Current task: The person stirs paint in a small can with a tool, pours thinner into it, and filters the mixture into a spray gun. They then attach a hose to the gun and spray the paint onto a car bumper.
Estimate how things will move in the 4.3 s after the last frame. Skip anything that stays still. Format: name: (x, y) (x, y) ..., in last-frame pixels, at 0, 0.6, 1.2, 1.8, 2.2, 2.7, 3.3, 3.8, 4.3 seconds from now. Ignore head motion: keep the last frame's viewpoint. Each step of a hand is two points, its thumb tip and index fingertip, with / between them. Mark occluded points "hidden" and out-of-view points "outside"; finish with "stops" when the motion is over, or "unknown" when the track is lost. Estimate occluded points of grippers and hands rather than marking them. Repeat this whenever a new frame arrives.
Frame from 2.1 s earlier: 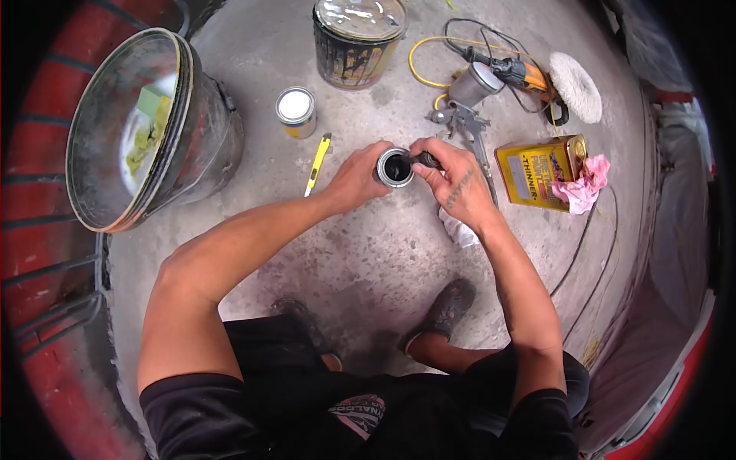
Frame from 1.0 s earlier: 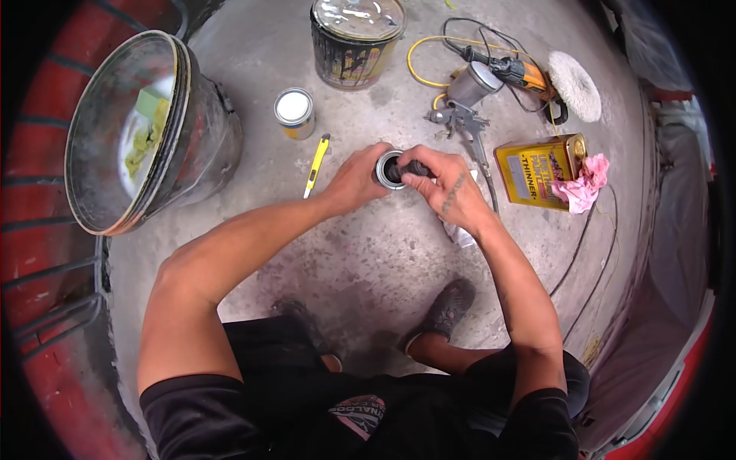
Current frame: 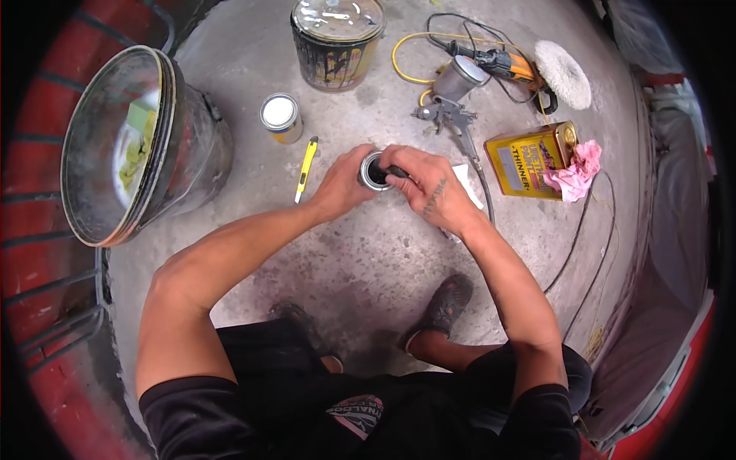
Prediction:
small open can of black paint: (376, 171) (372, 164) (371, 166) (372, 156) (367, 153) (367, 154) (369, 157) (378, 160) (390, 166)
black-handled screwdriver: (396, 171) (394, 171) (399, 169) (447, 145) (460, 142) (439, 146) (391, 169) (399, 175) (410, 186)
pink rag: (575, 171) (575, 171) (575, 171) (575, 171) (575, 171) (575, 171) (575, 171) (571, 175) (565, 160)
left hand: (376, 184)/(379, 150) (373, 180)/(372, 146) (375, 182)/(371, 149) (370, 173)/(366, 139) (367, 169)/(363, 138) (366, 169)/(362, 139) (379, 179)/(376, 142) (378, 178)/(377, 141) (387, 186)/(393, 149)
right hand: (395, 174)/(392, 158) (389, 179)/(385, 161) (390, 178)/(389, 160) (466, 152)/(467, 130) (490, 154)/(491, 129) (454, 157)/(456, 131) (403, 187)/(382, 152) (558, 184)/(581, 141) (551, 179)/(561, 136)

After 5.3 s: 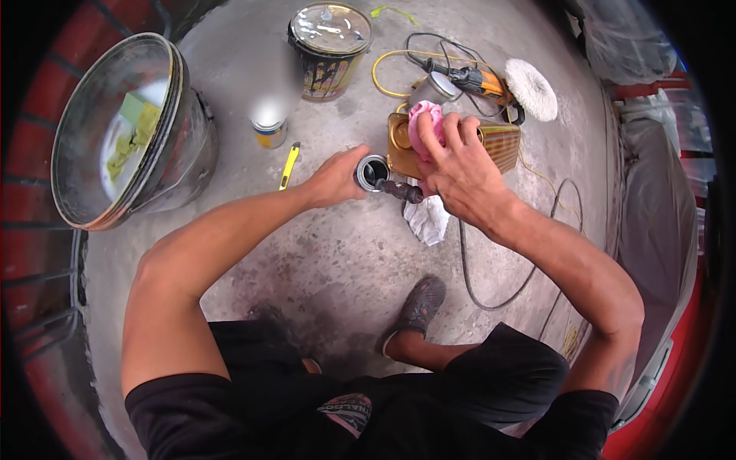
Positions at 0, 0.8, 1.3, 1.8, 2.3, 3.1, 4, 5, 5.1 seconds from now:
small open can of black paint: (373, 172) (373, 174) (371, 175) (370, 176) (380, 164) (365, 164) (358, 167) stops
black-handled screwdriver: (397, 189) (394, 191) (392, 190) (390, 191) (407, 182) (388, 180) (386, 165) (379, 161) (377, 161)
yellow thinner tin: (471, 145) (477, 143) (478, 143) (476, 145) (474, 140) (500, 169) stops
pink rag: (424, 124) (405, 124) (403, 123) (407, 124) (498, 147) (547, 169) (538, 178) stops
left hand: (364, 190)/(374, 158) (365, 192)/(374, 161) (364, 193)/(373, 163) (364, 195)/(372, 163) (373, 185)/(380, 148) (363, 183)/(366, 150) (361, 185)/(364, 149) (357, 186)/(359, 155) (355, 183)/(358, 151)
right hand: (432, 178)/(434, 151) (419, 178)/(417, 150) (413, 174)/(407, 150) (416, 176)/(409, 151) (498, 187)/(483, 144) (504, 176)/(513, 141) (377, 171)/(382, 153) (371, 169)/(374, 150) (371, 168)/(376, 149)

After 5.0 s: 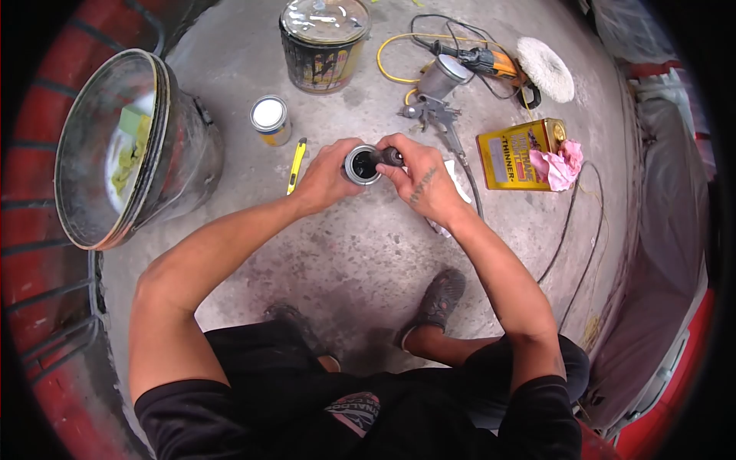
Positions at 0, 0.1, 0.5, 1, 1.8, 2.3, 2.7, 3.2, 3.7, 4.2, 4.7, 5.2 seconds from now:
small open can of black paint: (363, 164) (362, 163) (362, 167) (360, 167) (358, 164) (361, 166) (360, 165) (359, 163) (358, 160) (358, 156) (355, 149) (355, 147)
black-handled screwdriver: (386, 156) (384, 157) (385, 158) (385, 161) (384, 159) (392, 157) (389, 158) (385, 162) (382, 159) (385, 150) (380, 140) (377, 138)
left hand: (366, 182)/(366, 149) (364, 179)/(364, 145) (363, 186)/(366, 151) (360, 183)/(363, 145) (366, 185)/(369, 147) (365, 186)/(369, 147) (364, 185)/(367, 145) (359, 185)/(362, 144) (358, 182)/(362, 140) (364, 177)/(365, 140) (358, 168)/(358, 129) (357, 167)/(358, 128)
right hand: (378, 165)/(380, 144) (378, 164)/(381, 143) (379, 168)/(379, 148) (381, 170)/(380, 151) (382, 170)/(384, 150) (387, 166)/(391, 145) (390, 167)/(393, 147) (380, 169)/(381, 151) (378, 165)/(379, 145) (382, 162)/(385, 141) (373, 149)/(374, 131) (372, 144)/(374, 128)

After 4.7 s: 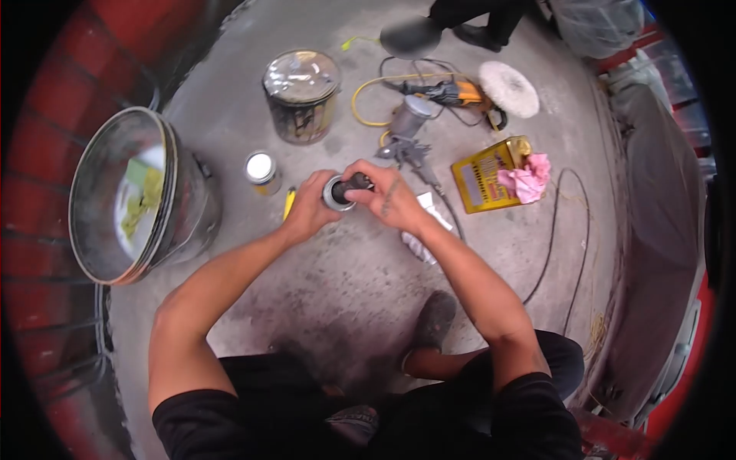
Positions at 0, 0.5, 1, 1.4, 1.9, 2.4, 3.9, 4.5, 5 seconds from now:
small open can of black paint: (337, 193) (337, 191) (334, 191) (334, 189) (331, 190) (335, 188) (336, 194) (331, 174) (337, 175)
black-handled screwdriver: (354, 184) (352, 182) (350, 183) (352, 184) (346, 187) (350, 180) (348, 187) (379, 156) (386, 165)
left hand: (341, 210)/(338, 175) (340, 209)/(338, 174) (338, 208)/(336, 173) (340, 205)/(335, 172) (336, 209)/(333, 173) (341, 204)/(337, 172) (338, 208)/(334, 176) (339, 193)/(327, 158) (305, 195)/(305, 160)
right hand: (350, 193)/(348, 177) (349, 188)/(348, 174) (347, 189)/(347, 174) (348, 189)/(348, 174) (343, 192)/(344, 176) (346, 185)/(348, 170) (345, 190)/(344, 176) (383, 161)/(383, 146) (393, 174)/(390, 155)

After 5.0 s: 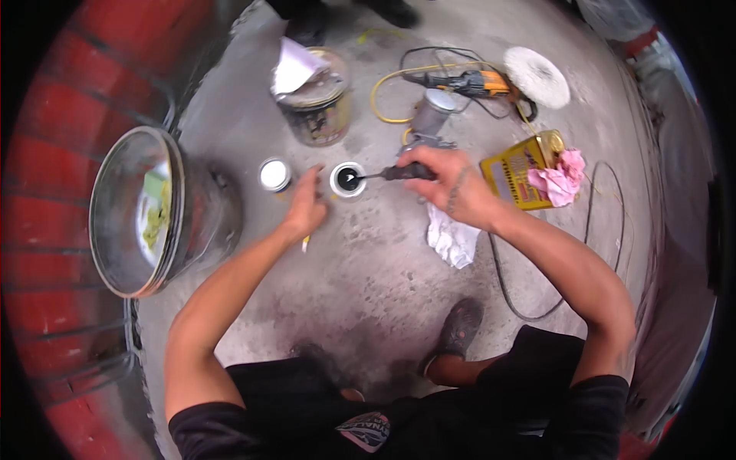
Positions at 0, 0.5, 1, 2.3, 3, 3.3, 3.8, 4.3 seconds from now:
black-handled screwdriver: (399, 172) (404, 178) (408, 183) (399, 193) (455, 233) (493, 190) (391, 148) (370, 159)
pink rag: (558, 178) (558, 178) (566, 154) (360, 119) (397, 157) (435, 183) (435, 191) (435, 191)
metal spray gun with cup: (425, 136) (425, 136) (425, 136) (425, 136) (425, 136) (425, 136) (425, 136) (441, 146)
left hand: (323, 200)/(321, 164) (580, 176)/(600, 153) (558, 147)/(570, 129) (337, 117)/(340, 103) (381, 142)/(382, 131) (413, 171)/(409, 146) (378, 225)/(368, 208) (343, 211)/(320, 189)
right hand: (407, 182)/(402, 161) (426, 198)/(414, 181) (427, 200)/(420, 182) (412, 191)/(390, 191) (466, 241)/(447, 244) (497, 200)/(489, 191) (397, 162)/(397, 145) (472, 162)/(465, 150)

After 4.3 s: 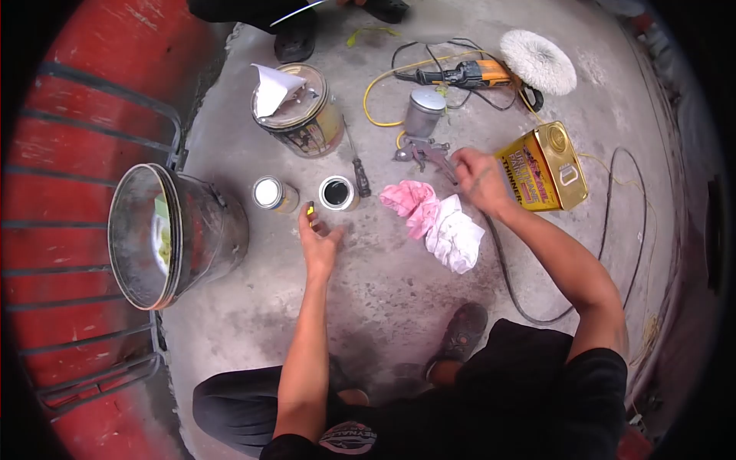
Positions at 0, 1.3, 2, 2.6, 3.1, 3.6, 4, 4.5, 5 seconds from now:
small open can of black paint: (337, 193) (337, 193) (337, 193) (337, 193) (337, 193) (337, 193) (336, 191) (321, 206) (348, 233)
metal spray gun with cup: (428, 151) (394, 249) (392, 243) (395, 237) (408, 255) stops
round spray gun cup lid: (428, 99) (381, 221) (395, 162) stops
white paper cone filter: (275, 87) (275, 87) (275, 87) (298, 86) (386, 217) (374, 226) (373, 227) (372, 229) (380, 232)
left hand: (336, 223)/(312, 202) (382, 246)/(385, 202) (400, 177)/(403, 147) (300, 107)/(296, 91) (371, 252)/(386, 239) (319, 223)/(309, 201) (356, 200)/(329, 175) (335, 232)/(316, 183) (337, 250)/(344, 205)
right hand: (463, 166)/(456, 152) (419, 256)/(405, 245) (421, 254)/(403, 244) (429, 255)/(408, 235) (435, 241)/(418, 220) (403, 221)/(384, 204) (406, 229)/(382, 208) (401, 229)/(393, 217) (401, 223)/(387, 210)

